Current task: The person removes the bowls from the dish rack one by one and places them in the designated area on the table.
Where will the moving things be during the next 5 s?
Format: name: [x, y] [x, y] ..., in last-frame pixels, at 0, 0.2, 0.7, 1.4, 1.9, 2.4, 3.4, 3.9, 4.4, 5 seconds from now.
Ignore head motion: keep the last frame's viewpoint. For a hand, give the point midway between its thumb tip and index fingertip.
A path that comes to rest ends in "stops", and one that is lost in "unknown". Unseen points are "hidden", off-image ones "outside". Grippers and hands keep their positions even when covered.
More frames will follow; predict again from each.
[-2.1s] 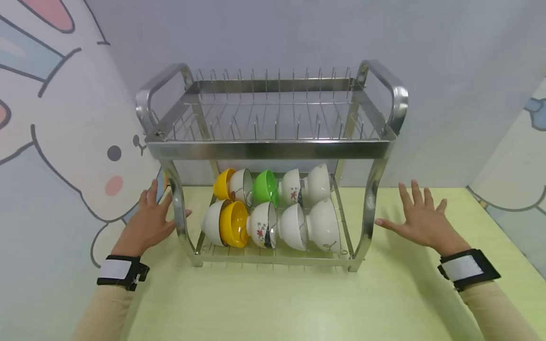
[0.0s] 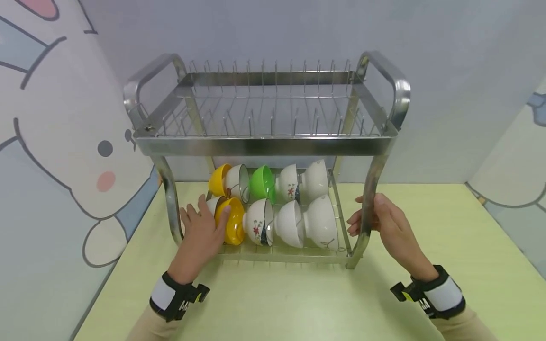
white bowl with brown rim: [214, 207] [214, 207] [213, 213] [215, 213] [219, 214] [226, 213] [234, 207] [242, 205] [293, 215] [313, 261]
left hand: [214, 201] [214, 201] [220, 203] [220, 203] [226, 206] [224, 205] [223, 202] [222, 199] [235, 204] [274, 234]
right hand: [359, 200] [360, 196] [352, 203] [356, 205] [355, 205] [356, 205] [356, 206] [355, 207] [362, 195] [330, 230]

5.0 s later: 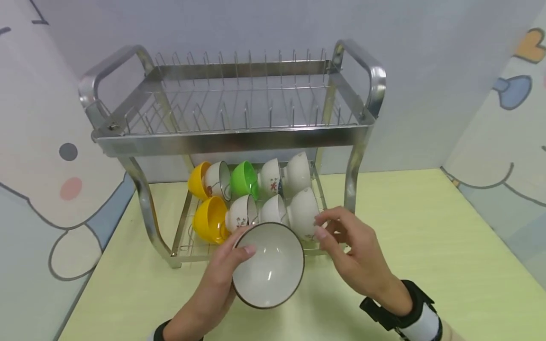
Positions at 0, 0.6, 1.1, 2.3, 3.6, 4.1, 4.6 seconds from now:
white bowl with brown rim: [268, 265] [277, 291] [282, 294] [390, 251] [382, 187] [368, 190] [367, 190]
left hand: [254, 232] [268, 258] [278, 261] [206, 199] [217, 200] [224, 207] [225, 207]
right hand: [311, 224] [281, 265] [289, 268] [388, 235] [385, 189] [370, 193] [369, 194]

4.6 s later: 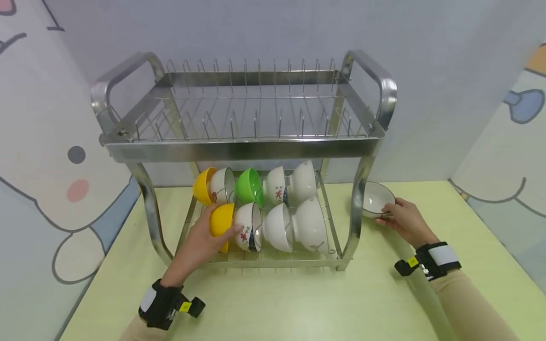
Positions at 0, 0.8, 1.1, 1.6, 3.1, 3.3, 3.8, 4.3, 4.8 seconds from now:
yellow plastic bowl: [223, 223] [222, 222] [221, 223] [215, 219] [291, 287] [294, 293] [299, 304] [322, 287] [388, 240]
left hand: [230, 213] [229, 213] [229, 213] [222, 210] [276, 254] [281, 262] [286, 279] [277, 252] [260, 231]
right hand: [376, 203] [374, 202] [378, 204] [400, 202] [303, 255] [299, 268] [304, 280] [325, 260] [385, 223]

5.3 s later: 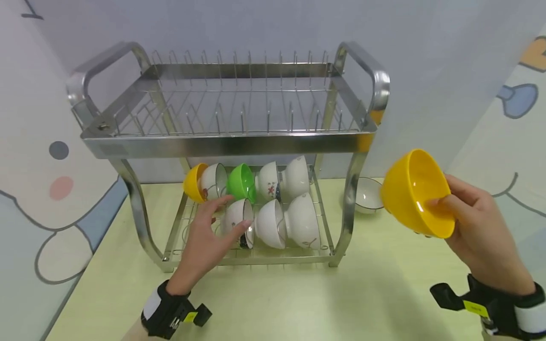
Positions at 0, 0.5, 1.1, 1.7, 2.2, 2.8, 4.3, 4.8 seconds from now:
yellow plastic bowl: [417, 194] [411, 169] [388, 177] [371, 189] [371, 188] [370, 192] stops
left hand: [238, 209] [236, 206] [244, 206] [245, 208] [245, 207] [245, 208] [247, 211] [250, 212]
right hand: [413, 187] [410, 170] [389, 174] [375, 183] [377, 180] [376, 187] [373, 173] [370, 189]

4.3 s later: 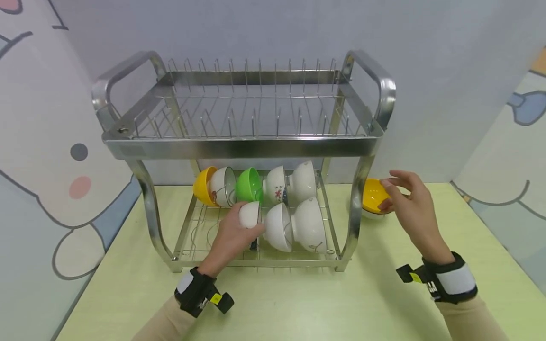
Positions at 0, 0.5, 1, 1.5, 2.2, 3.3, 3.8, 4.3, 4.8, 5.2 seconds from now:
white floral bowl with dark rim: [249, 220] [251, 220] [242, 217] [253, 238] [289, 282] [304, 297] [311, 292] [335, 278] [374, 248] [402, 222]
left hand: [255, 213] [257, 214] [248, 210] [257, 223] [285, 254] [296, 267] [296, 254] [288, 240] [275, 227] [271, 215]
right hand: [380, 177] [376, 192] [349, 221] [327, 236] [304, 253] [306, 271] [313, 264] [338, 252] [375, 227] [400, 208]

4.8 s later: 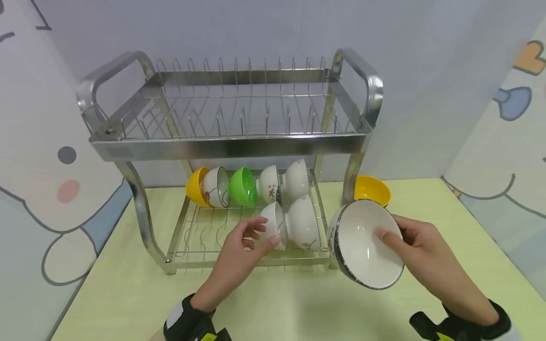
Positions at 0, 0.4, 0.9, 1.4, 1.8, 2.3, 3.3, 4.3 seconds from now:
white floral bowl with dark rim: [366, 243] [393, 217] [401, 179] [383, 178] [376, 184] [373, 187] stops
left hand: [269, 226] [265, 214] [271, 213] [274, 214] stops
right hand: [366, 223] [390, 204] [399, 180] [387, 180] [383, 181] [380, 181] [378, 187] [383, 185]

